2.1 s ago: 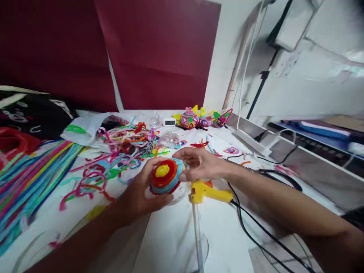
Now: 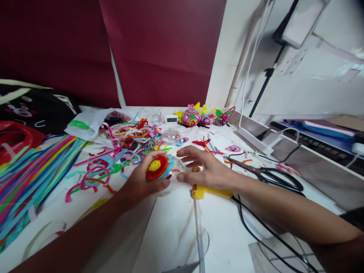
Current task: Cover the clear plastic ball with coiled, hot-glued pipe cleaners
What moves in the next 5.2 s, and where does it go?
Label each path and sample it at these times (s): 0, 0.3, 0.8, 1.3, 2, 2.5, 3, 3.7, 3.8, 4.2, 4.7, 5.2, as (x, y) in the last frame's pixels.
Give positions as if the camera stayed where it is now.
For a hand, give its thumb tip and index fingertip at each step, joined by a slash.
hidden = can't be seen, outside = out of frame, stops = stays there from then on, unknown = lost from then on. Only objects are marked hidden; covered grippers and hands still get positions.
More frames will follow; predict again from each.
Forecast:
clear plastic ball with coiled pipe cleaners: (163, 171) (158, 164) (159, 164) (164, 168) (166, 172) stops
yellow hot glue gun: (202, 191) (201, 185) (207, 174) (229, 173) (224, 176) (222, 177) (223, 176) (220, 175) (220, 175) (220, 176) (222, 181) (226, 191)
left hand: (172, 178)/(165, 155) (162, 165)/(157, 148) (166, 167)/(158, 148) (171, 175)/(162, 153) (177, 180)/(166, 155) (177, 186)/(168, 156) (177, 187)/(169, 156) (179, 186)/(169, 157) (179, 186)/(169, 158) (178, 186)/(170, 158) (178, 184)/(170, 159) (175, 182)/(169, 158)
right hand: (177, 178)/(176, 158) (215, 193)/(204, 180) (217, 185)/(206, 168) (235, 193)/(217, 176) unknown

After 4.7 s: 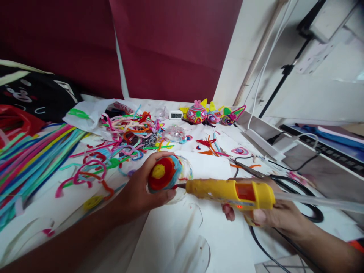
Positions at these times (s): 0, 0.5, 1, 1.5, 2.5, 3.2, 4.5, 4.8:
clear plastic ball with coiled pipe cleaners: (167, 175) (167, 174) (161, 172) (164, 173) (167, 177) (168, 180) (169, 182) (169, 183)
yellow hot glue gun: (233, 193) (238, 206) (206, 186) (206, 192) stops
left hand: (179, 189)/(172, 158) (176, 186)/(171, 158) (168, 178)/(164, 155) (167, 182)/(167, 156) (167, 188)/(171, 159) (166, 191)/(174, 167) (167, 193)/(175, 170) (168, 193)/(174, 169)
right hand: (256, 221)/(228, 211) (244, 224)/(225, 192) (213, 197)/(203, 175) (191, 194)/(186, 166) (176, 187)/(174, 168) (205, 180)/(204, 169) (216, 181)/(212, 172) (215, 182)/(212, 175)

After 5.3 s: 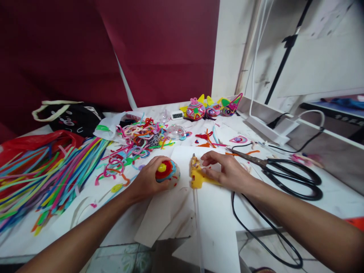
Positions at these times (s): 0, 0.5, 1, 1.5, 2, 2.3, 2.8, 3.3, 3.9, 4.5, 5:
clear plastic ball with coiled pipe cleaners: (167, 173) (169, 166) (170, 166) (170, 167) (172, 167) (172, 167) (171, 167) (171, 166) (170, 166) (166, 169) (166, 169)
left hand: (167, 180)/(171, 162) (168, 172)/(173, 158) (168, 171)/(175, 157) (170, 174)/(174, 161) (173, 174)/(175, 159) (173, 176)/(174, 163) (173, 176)/(174, 163) (171, 173)/(175, 158) (168, 173)/(174, 154) (153, 154)/(158, 151) (138, 141)/(137, 140)
right hand: (204, 170)/(201, 164) (202, 169)/(199, 163) (200, 172)/(198, 167) (200, 169)/(198, 166) (159, 148)/(153, 149) (143, 141)/(141, 138) (137, 124)/(141, 128) (140, 123)/(144, 126) (146, 121)/(148, 124) (146, 120)/(148, 123) (148, 116)/(149, 118)

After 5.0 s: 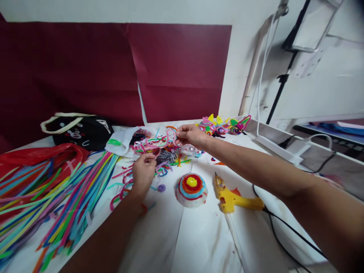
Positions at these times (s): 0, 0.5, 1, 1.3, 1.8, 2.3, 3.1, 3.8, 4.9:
clear plastic ball with coiled pipe cleaners: (192, 189) (192, 189) (192, 189) (192, 189) (192, 189) (194, 186) (193, 185) (194, 178) (196, 181)
yellow hot glue gun: (231, 199) (231, 199) (231, 199) (231, 199) (231, 199) (231, 199) (226, 195) (253, 175) (246, 184)
short lavender pipe cleaner: (162, 149) (155, 151) (159, 150) (166, 154) (195, 150) (228, 162) (227, 169) stops
left hand: (156, 156)/(154, 155) (158, 156)/(156, 156) (163, 154)/(161, 157) (165, 156)/(163, 157) (193, 175)/(188, 164) (204, 196)/(197, 174) (199, 193)/(192, 171) (203, 186)/(192, 165) (206, 190)/(194, 166)
right hand: (172, 132)/(171, 134) (162, 135)/(162, 136) (164, 148)/(165, 147) (167, 150)/(161, 146) (193, 138)/(196, 145) (238, 167)/(226, 162) (241, 204)/(229, 192) (261, 192)/(244, 192) (257, 197)/(245, 205)

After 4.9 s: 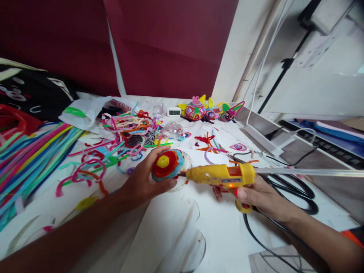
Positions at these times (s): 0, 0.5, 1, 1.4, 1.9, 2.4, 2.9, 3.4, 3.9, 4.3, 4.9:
yellow hot glue gun: (224, 177) (223, 175) (224, 174) (223, 174) (223, 174) (225, 178) (227, 172) (216, 179) (206, 188) (204, 189) (201, 190)
left hand: (178, 179)/(170, 150) (179, 182)/(170, 150) (178, 181)/(169, 149) (178, 181)/(169, 149) (179, 182)/(170, 150) (174, 180)/(168, 148) (168, 180)/(167, 149) (167, 181)/(169, 149) (168, 179)/(168, 150) (167, 179)/(167, 153) (168, 178)/(170, 158)
right hand: (233, 193)/(219, 199) (234, 191)/(218, 199) (235, 188)/(217, 197) (234, 187)/(217, 197) (233, 187)/(221, 200) (236, 200)/(215, 197) (232, 191)/(221, 189) (217, 192)/(211, 181) (211, 196)/(203, 182) (208, 198)/(202, 183) (208, 200)/(202, 184)

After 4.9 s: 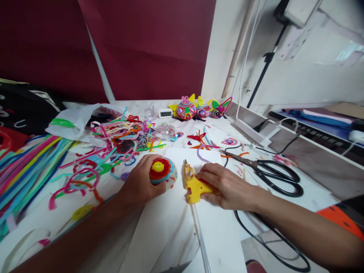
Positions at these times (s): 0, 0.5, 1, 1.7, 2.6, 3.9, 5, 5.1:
short lavender pipe cleaner: (200, 155) (200, 155) (198, 151) (197, 154) (197, 154) (202, 151) (191, 191) (196, 198)
left hand: (162, 179)/(163, 160) (157, 179)/(163, 159) (156, 180)/(162, 159) (159, 184)/(166, 161) (161, 182)/(169, 159) (167, 182)/(164, 153) (184, 200)/(194, 205) (187, 210)/(196, 220)
right hand: (202, 196)/(195, 181) (207, 168)/(204, 164) (206, 169)/(203, 167) (203, 163)/(202, 163) (203, 164)/(202, 164) (209, 155)/(203, 156) (204, 192)/(201, 193) (208, 196)/(206, 198)

